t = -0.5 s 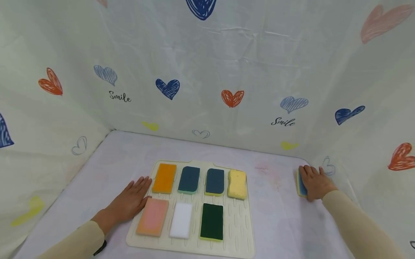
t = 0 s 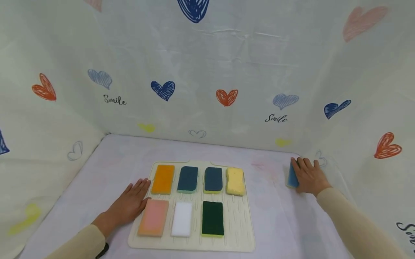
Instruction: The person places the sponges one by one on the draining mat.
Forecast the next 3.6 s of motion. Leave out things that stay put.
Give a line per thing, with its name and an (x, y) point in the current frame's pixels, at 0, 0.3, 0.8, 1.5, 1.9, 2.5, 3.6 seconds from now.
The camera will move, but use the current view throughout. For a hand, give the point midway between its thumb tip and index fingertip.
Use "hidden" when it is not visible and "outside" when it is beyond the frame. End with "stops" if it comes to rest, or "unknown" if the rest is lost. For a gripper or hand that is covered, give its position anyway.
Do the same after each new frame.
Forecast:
light blue sponge: (294, 174) (292, 173) (281, 176) (257, 194) (246, 210) (241, 218) hidden
right hand: (295, 174) (291, 173) (279, 178) (254, 196) (243, 211) (236, 220) unknown

